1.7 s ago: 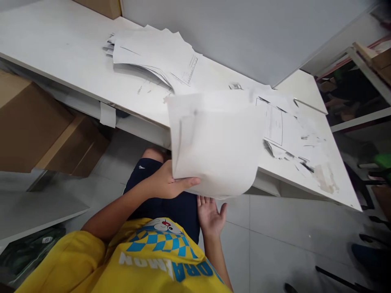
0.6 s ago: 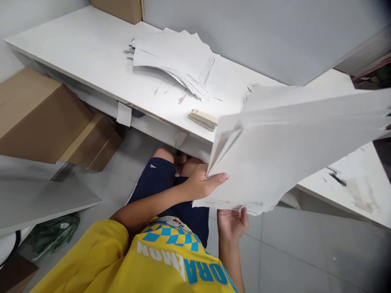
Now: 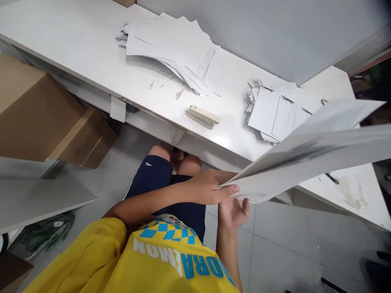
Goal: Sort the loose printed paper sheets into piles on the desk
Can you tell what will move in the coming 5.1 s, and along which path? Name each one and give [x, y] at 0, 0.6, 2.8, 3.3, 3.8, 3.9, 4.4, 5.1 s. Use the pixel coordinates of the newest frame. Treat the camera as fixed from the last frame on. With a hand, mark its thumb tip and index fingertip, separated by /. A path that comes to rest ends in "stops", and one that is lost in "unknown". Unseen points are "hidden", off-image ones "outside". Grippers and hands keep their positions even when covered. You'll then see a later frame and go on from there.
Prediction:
bunch of white sheets with a narrow printed table: [299, 155] [268, 148] hidden hidden hidden [237, 156] [281, 170] [290, 123]
left hand: [239, 189]/[247, 189] [245, 144]/[248, 143] [213, 132]/[221, 124] [210, 130]/[220, 125] [207, 128]/[216, 122] [205, 122]/[216, 116] [221, 131]/[234, 114] [177, 64]/[177, 46]
right hand: [247, 195]/[246, 181] [233, 194]/[244, 182] unknown

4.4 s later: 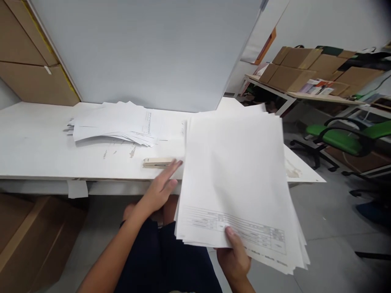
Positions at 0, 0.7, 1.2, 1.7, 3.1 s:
bunch of white sheets with a narrow printed table: [237, 186] [227, 142] stops
left hand: [178, 176]/[182, 158] [130, 135]/[126, 125] [115, 129]/[116, 131] [115, 131]/[118, 128] [122, 138]/[126, 129]
right hand: [224, 226]/[220, 225] [239, 155]/[250, 151] [204, 147]/[198, 145] [146, 135]/[145, 125] [137, 130]/[136, 132]

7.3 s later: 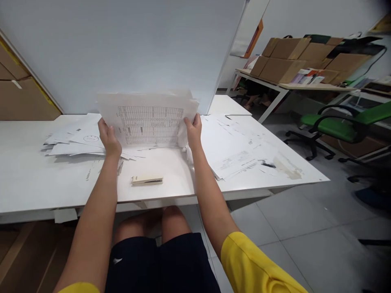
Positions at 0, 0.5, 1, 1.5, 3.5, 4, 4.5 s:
bunch of sheets with a large printed table: [148, 120] [155, 115] [151, 118] [160, 138] [199, 218] [267, 77] [224, 147]
right hand: [184, 119]/[187, 115] [190, 114]/[191, 113] [175, 126]/[175, 124] [166, 149]/[168, 146] [184, 237]/[188, 215] [240, 141]/[241, 140] unknown

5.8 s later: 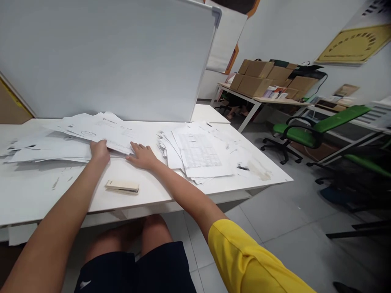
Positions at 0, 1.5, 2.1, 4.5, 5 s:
bunch of stamped bank receipt sheets: [101, 132] [108, 140] [129, 145] [126, 141] [121, 138]
left hand: [109, 140]/[99, 133] [87, 139]/[73, 134] [90, 139]/[81, 140] [113, 140]/[96, 124] [120, 143]/[121, 137]
right hand: [124, 157]/[130, 143] [153, 142]/[154, 137] [168, 138]/[170, 129] [142, 155]/[147, 147] [140, 153]/[145, 147]

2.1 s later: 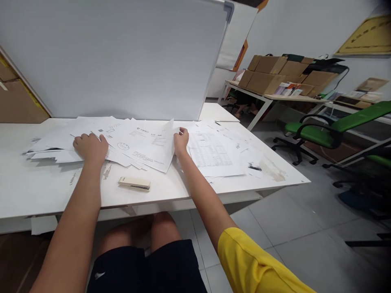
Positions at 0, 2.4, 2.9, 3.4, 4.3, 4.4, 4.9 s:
bunch of stamped bank receipt sheets: [139, 142] [136, 139] [130, 136] [106, 122] [137, 128] [134, 125] [137, 127]
left hand: [102, 137]/[94, 138] [124, 138]/[108, 123] [129, 140]/[131, 135] [117, 134]/[118, 127] [88, 122]/[93, 121] [94, 124]/[93, 122] [96, 125]/[92, 125]
right hand: [177, 136]/[178, 127] [151, 153]/[155, 145] [149, 151]/[154, 145] [157, 132]/[156, 132] [178, 128]/[179, 121] [178, 126]/[181, 118] [180, 122]/[185, 115]

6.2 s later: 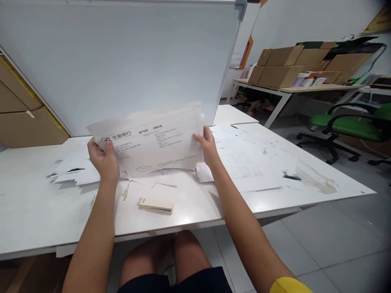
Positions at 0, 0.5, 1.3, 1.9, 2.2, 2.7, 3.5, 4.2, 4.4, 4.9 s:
bunch of stamped bank receipt sheets: [152, 141] [160, 123] [151, 143] [151, 143] [156, 141] [198, 169] [221, 221] [218, 221] [225, 217] [240, 155]
cream stapler: [156, 205] [156, 205] [156, 205] [156, 205] [156, 205] [156, 205] [166, 196] [152, 194] [160, 192] [160, 192]
right hand: [194, 134]/[195, 127] [199, 132]/[198, 129] [191, 136]/[192, 131] [188, 137]/[190, 133] [191, 136]/[192, 133] [237, 184]/[236, 169] [206, 261]/outside [202, 262]/outside [218, 264]/outside [251, 172]/[257, 180]

